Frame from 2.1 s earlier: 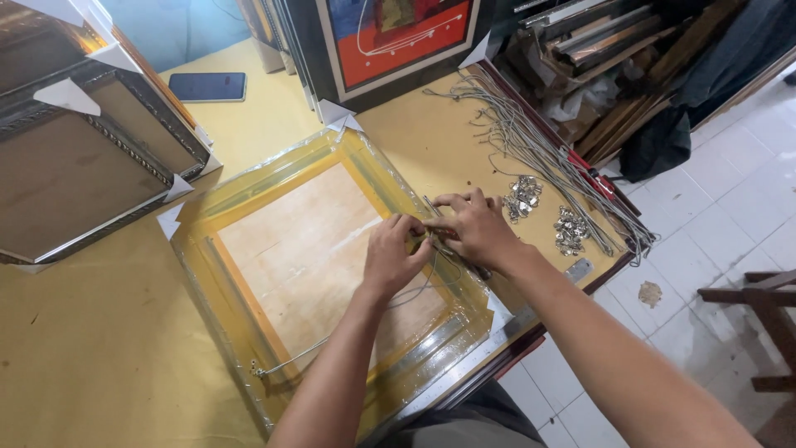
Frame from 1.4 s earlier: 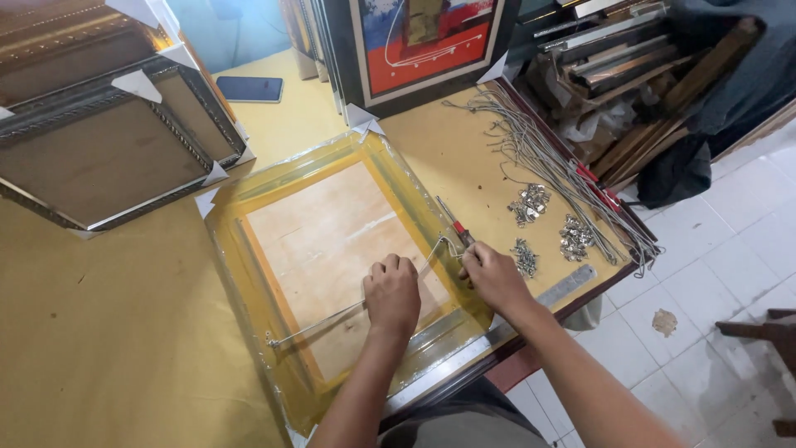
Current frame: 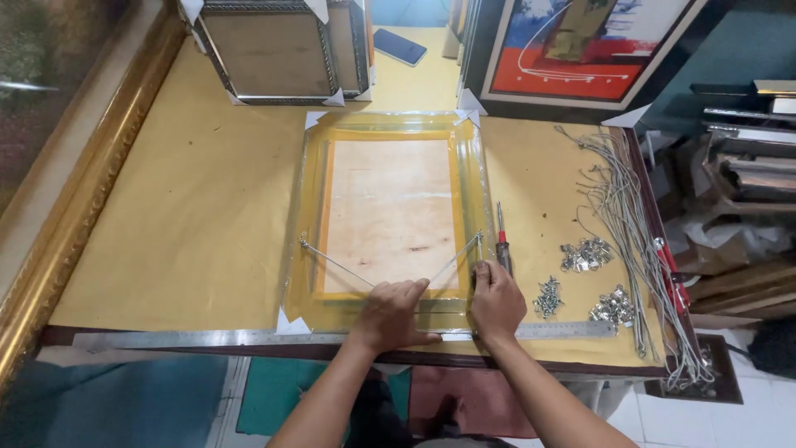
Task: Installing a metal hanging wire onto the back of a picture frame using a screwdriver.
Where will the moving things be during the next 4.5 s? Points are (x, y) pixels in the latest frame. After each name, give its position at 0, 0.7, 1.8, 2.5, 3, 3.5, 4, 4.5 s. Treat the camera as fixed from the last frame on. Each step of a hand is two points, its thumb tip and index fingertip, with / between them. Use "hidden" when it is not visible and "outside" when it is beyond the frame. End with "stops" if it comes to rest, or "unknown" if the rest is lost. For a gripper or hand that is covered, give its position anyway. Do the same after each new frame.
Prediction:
silver hanging wire: (389, 291) (368, 282) (392, 240) (392, 233) (391, 250) stops
left hand: (442, 336)/(427, 285) (432, 346)/(422, 283) (453, 242)/(456, 240) (460, 229)/(462, 230) (466, 246)/(464, 237) (480, 228)/(470, 223) (472, 231)/(469, 220) (475, 254)/(473, 244)
right hand: (482, 263)/(475, 275) (473, 258)/(469, 275) (490, 223)/(488, 219) (471, 241)/(459, 237) (480, 243)/(470, 234) (480, 253)/(477, 217) (477, 237)/(477, 230) (497, 227)/(502, 226)

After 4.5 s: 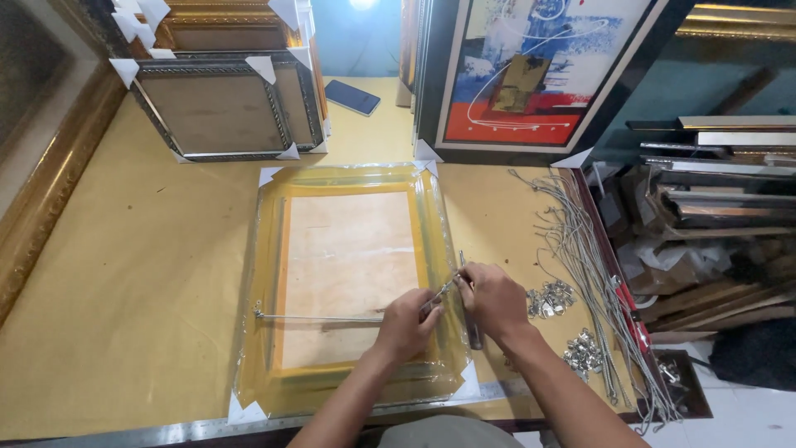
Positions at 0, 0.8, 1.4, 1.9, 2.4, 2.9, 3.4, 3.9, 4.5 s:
silver hanging wire: (353, 320) (355, 321) (353, 320) (355, 319) (355, 320) (353, 314) (351, 304) (353, 307) (354, 315)
left hand: (440, 311)/(437, 300) (452, 348)/(435, 332) (454, 353)/(437, 333) (454, 347)/(441, 331) (438, 328)/(433, 331) (415, 300)/(418, 299) (419, 292)/(423, 289) (424, 290)/(425, 289) (444, 305)/(433, 290)
right hand: (459, 283)/(463, 282) (433, 266)/(437, 269) (437, 275)/(432, 281) (454, 264)/(443, 265) (445, 293)/(438, 289) (440, 299)/(439, 287) (443, 295)/(441, 288) (443, 306)/(439, 308) (449, 297)/(438, 293)

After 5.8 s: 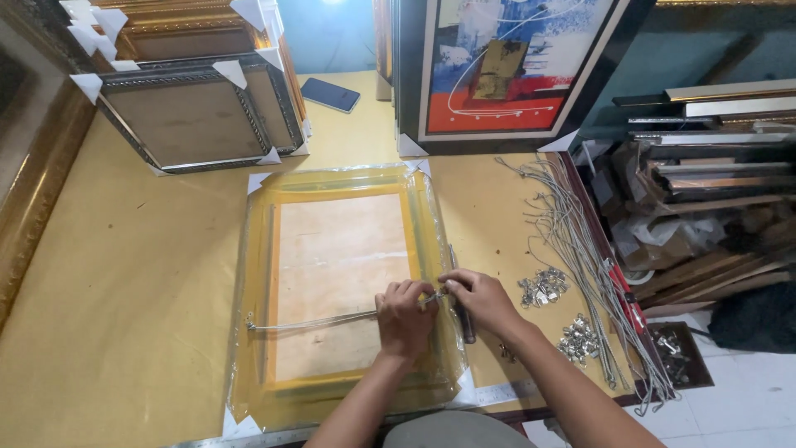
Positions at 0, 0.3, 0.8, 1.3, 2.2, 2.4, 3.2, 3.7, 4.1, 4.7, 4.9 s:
plastic-wrapped gold picture frame: (342, 283) (342, 283) (342, 283) (342, 283) (342, 283) (342, 283) (348, 286) (297, 286) (189, 317) (123, 339) (107, 345)
silver hanging wire: (347, 317) (346, 316) (348, 320) (349, 328) stops
left hand: (430, 297)/(432, 295) (432, 300)/(430, 302) (447, 326)/(433, 327) (446, 330)/(428, 334) (273, 334)/(233, 328) (272, 335)/(232, 327) (243, 336)/(229, 330) (138, 376)/(135, 375) outside outside outside
right hand: (448, 282)/(438, 279) (437, 292)/(438, 298) (437, 277)/(449, 283) (443, 275)/(437, 273) (444, 312)/(445, 284) (449, 309)/(446, 285) (445, 282)/(440, 272) (403, 259)/(410, 256) (326, 258)/(329, 264) (210, 309)/(223, 327) (173, 325)/(196, 356)

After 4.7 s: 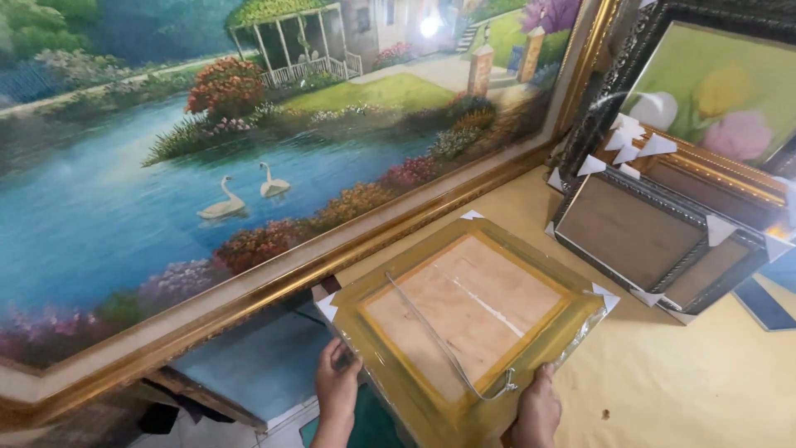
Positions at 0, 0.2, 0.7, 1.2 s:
plastic-wrapped gold picture frame: (463, 311) (447, 301) (438, 302) (433, 297)
left hand: (359, 356)/(340, 340) (351, 342)/(335, 328) (338, 337)/(326, 316) (429, 340)/(415, 304)
right hand: (546, 365)/(528, 379) (517, 347)/(499, 377) (510, 385)/(501, 354) (460, 333)/(485, 303)

